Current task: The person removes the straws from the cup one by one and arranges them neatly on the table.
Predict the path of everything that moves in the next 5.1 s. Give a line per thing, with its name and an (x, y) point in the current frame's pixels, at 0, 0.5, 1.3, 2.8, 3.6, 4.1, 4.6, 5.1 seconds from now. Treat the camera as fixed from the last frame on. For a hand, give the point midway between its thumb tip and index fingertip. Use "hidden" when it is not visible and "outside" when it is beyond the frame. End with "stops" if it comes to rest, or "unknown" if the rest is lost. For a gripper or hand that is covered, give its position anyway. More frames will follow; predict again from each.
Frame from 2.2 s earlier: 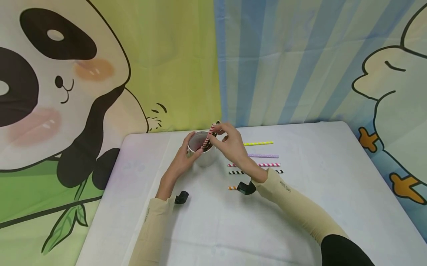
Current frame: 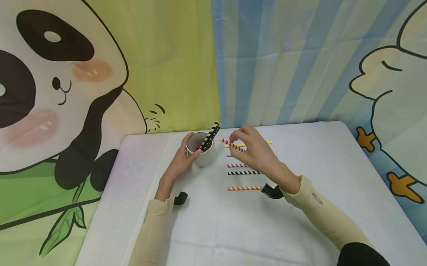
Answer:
red and white striped straw: (236, 147) (241, 159) (254, 185) (259, 202) stops
right hand: (231, 147) (235, 160) (240, 185) (244, 203) (242, 200) (236, 186) (227, 158) (223, 144)

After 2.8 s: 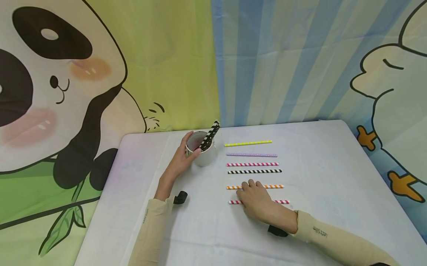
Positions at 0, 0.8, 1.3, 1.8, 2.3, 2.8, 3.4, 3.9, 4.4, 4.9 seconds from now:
right hand: (244, 202) (242, 199) (236, 185) (227, 157) (223, 143) (213, 139) (210, 139) (210, 139) (210, 138) (214, 134)

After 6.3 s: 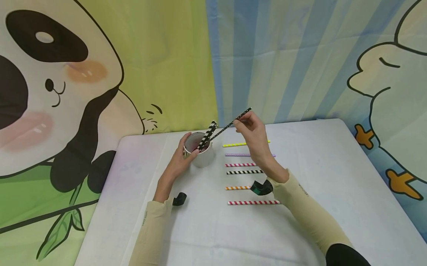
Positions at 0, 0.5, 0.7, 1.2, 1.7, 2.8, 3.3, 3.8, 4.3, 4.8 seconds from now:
thin black straw with tiny white dots: (230, 124) (240, 124) (245, 125) (254, 128) (260, 131) (285, 137) (294, 138) (298, 140) stops
right hand: (234, 122) (245, 121) (249, 121) (256, 124) (255, 129) (277, 138) (284, 139) (288, 140) stops

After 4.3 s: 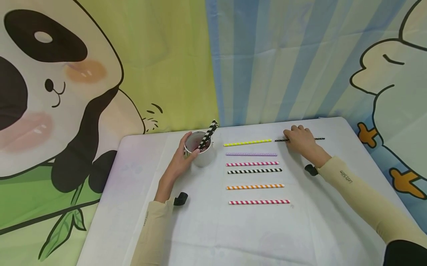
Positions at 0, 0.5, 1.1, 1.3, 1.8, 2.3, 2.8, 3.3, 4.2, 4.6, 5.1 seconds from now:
right hand: (288, 140) (288, 141) (288, 140) (286, 139) (277, 134) (261, 133) (248, 128) (233, 131) (209, 137) stops

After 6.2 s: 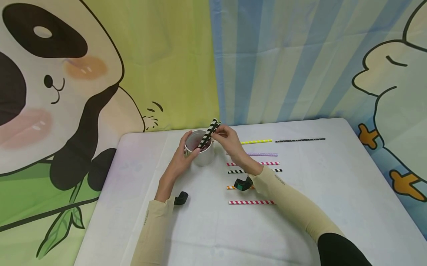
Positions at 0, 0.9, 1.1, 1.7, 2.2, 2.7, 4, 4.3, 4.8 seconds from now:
black straw with white motifs: (212, 134) (217, 125) (218, 120) (224, 113) (227, 123) (235, 132) (265, 141) (273, 141) (286, 143)
right hand: (211, 134) (216, 122) (218, 118) (225, 112) (226, 119) (230, 131) (255, 142) (263, 142) (275, 145)

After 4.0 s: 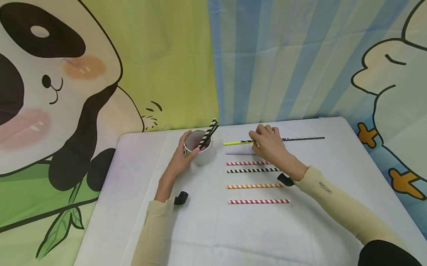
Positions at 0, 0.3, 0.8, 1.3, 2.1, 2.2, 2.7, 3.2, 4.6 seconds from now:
black straw with white motifs: (265, 140) (273, 141) (285, 142) (297, 146) (306, 153) stops
right hand: (255, 141) (263, 141) (274, 144) (284, 146) (292, 153) (292, 153) (293, 153) (291, 150) (269, 142)

